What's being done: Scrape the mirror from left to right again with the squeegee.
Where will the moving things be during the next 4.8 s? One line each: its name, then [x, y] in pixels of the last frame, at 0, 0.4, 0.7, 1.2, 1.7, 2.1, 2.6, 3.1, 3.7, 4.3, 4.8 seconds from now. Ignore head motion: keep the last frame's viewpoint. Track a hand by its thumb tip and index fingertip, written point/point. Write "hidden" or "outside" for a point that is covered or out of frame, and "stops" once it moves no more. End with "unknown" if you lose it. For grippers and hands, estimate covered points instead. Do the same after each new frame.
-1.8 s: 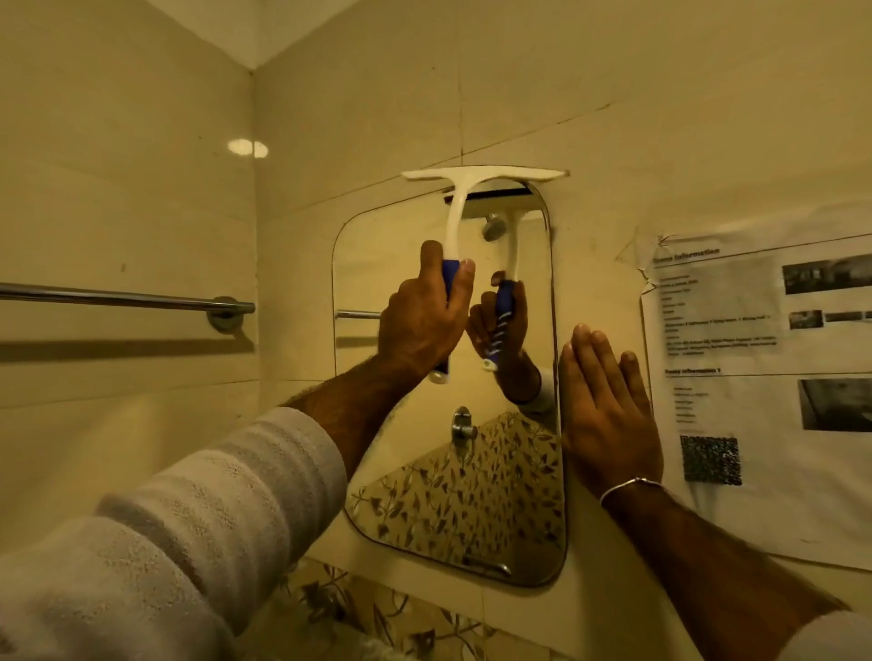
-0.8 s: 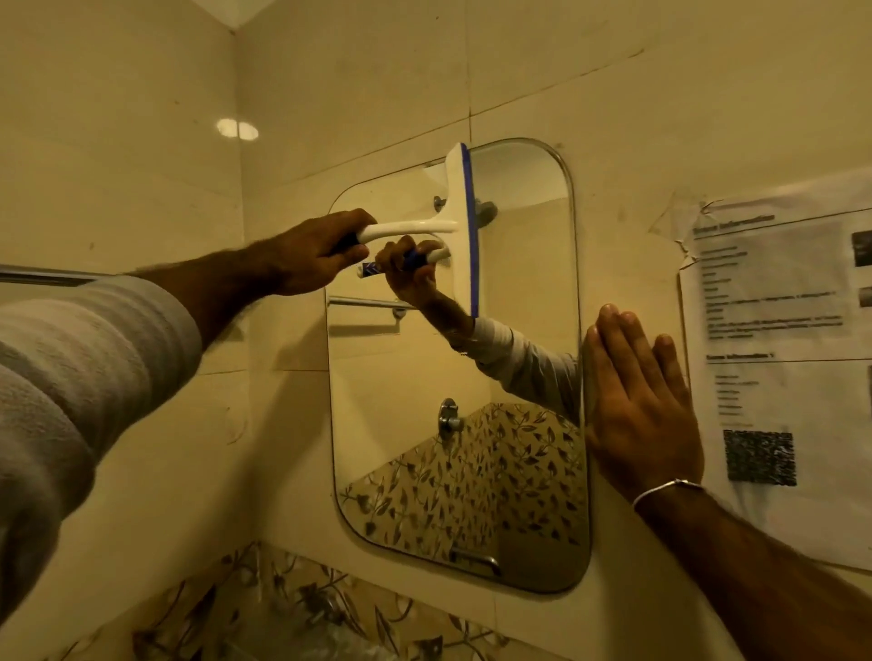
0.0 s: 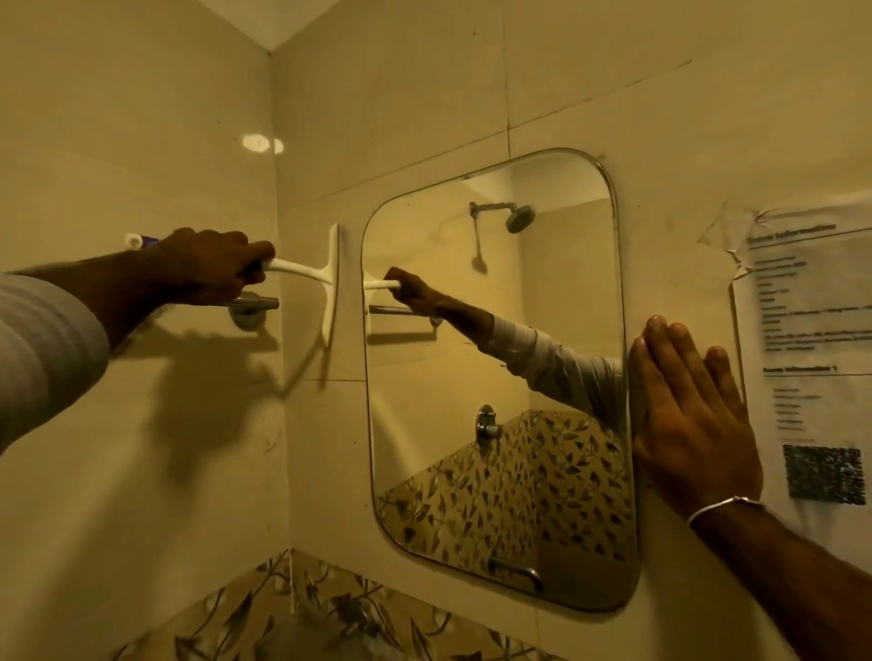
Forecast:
white squeegee with blue grip: [286, 266] [385, 158] [501, 216] [385, 253] [281, 266] [461, 248] [445, 323] [293, 336] [395, 315] [448, 519] [400, 630]
left hand: [264, 271]/[263, 267] [363, 186]/[362, 178] [475, 238]/[475, 229] [361, 275]/[363, 268] [260, 275]/[255, 270] [435, 273]/[434, 255] [415, 346]/[417, 331] [265, 347]/[268, 332] [419, 333]/[411, 334] [464, 544]/[456, 531] [413, 632]/[410, 636]

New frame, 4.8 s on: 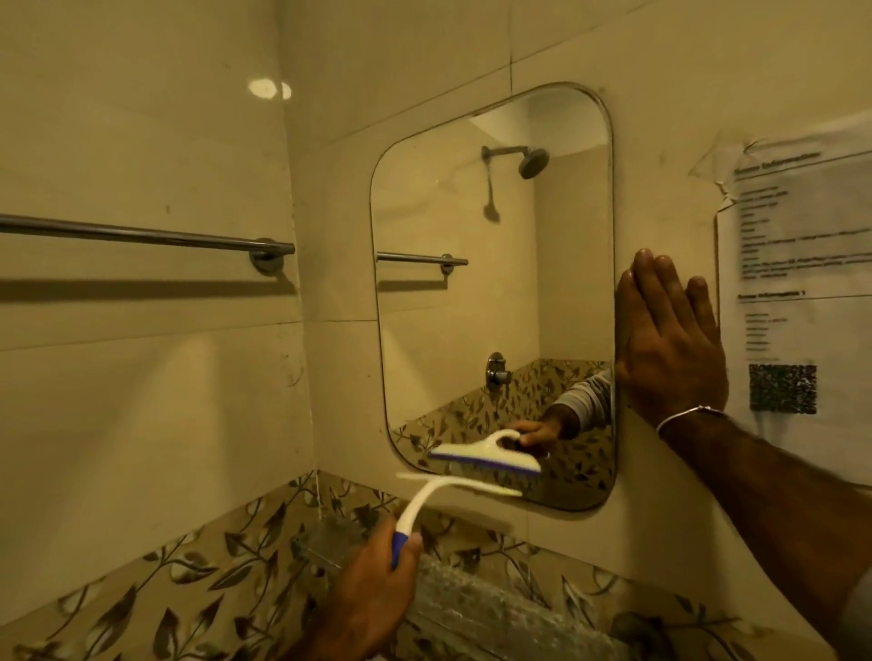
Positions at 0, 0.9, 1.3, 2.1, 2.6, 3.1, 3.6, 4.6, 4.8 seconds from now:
white squeegee with blue grip: [407, 518] [435, 391] [420, 503] [367, 226] [360, 262] [363, 483] [346, 460] [422, 314] [437, 450]
left hand: [418, 519]/[416, 523] [451, 408]/[435, 409] [428, 524]/[418, 522] [377, 236]/[367, 242] [374, 269]/[366, 279] [369, 501]/[365, 506] [360, 478]/[362, 487] [436, 328]/[430, 329] [450, 472]/[445, 469]

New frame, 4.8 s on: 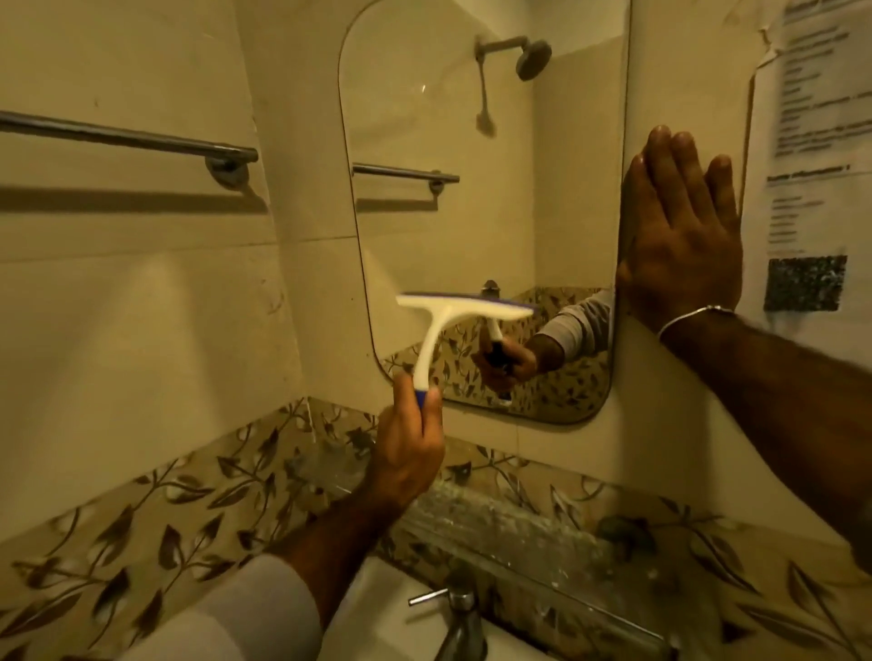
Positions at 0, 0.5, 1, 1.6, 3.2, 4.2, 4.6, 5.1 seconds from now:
white squeegee with blue grip: [424, 367] [428, 480] [446, 86] [503, 40] [408, 427] [342, 246] [358, 435] [355, 444]
left hand: [438, 389]/[433, 386] [437, 501]/[433, 505] [467, 106]/[458, 117] [524, 57]/[503, 71] [398, 418]/[412, 413] [356, 260]/[348, 266] [365, 454]/[363, 457] [365, 461]/[368, 469]
right hand: [644, 227]/[651, 146] [640, 223]/[650, 141] [634, 219]/[647, 151] [636, 222]/[650, 151] [644, 235]/[647, 155] [687, 220]/[708, 135] [643, 227]/[653, 145] [643, 233]/[647, 149]

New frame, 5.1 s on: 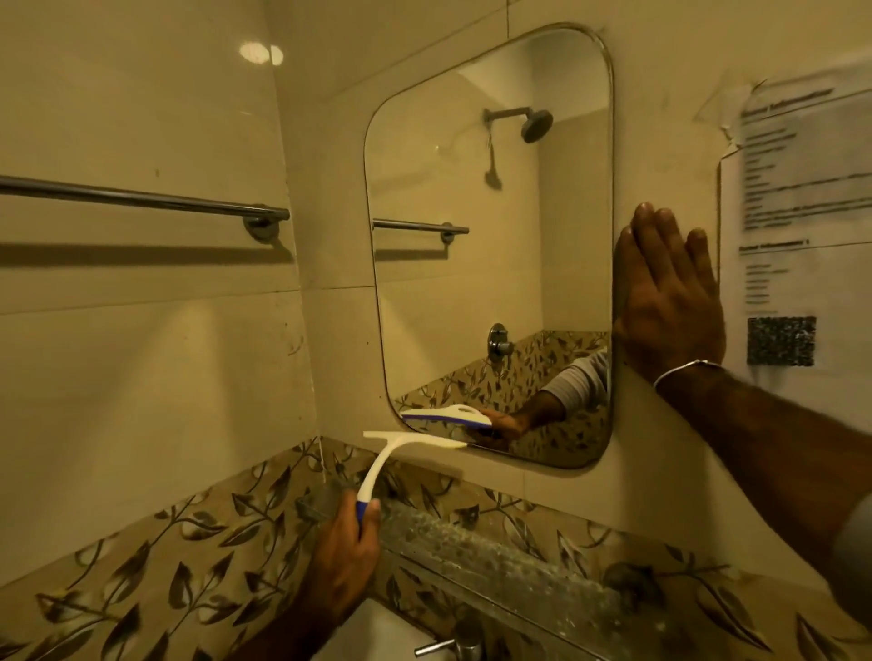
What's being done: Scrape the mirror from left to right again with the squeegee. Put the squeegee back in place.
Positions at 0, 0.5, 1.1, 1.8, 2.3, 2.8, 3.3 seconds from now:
white squeegee with blue grip: [368, 484] [394, 386] [414, 285] [621, 218] outside outside outside
left hand: [376, 500]/[379, 509] [408, 404]/[405, 410] [435, 301]/[425, 315] [653, 282]/[651, 269] outside outside outside
right hand: [633, 292]/[633, 221] [633, 311]/[633, 222] [528, 299]/[535, 243] [628, 349]/[632, 281] outside outside unknown

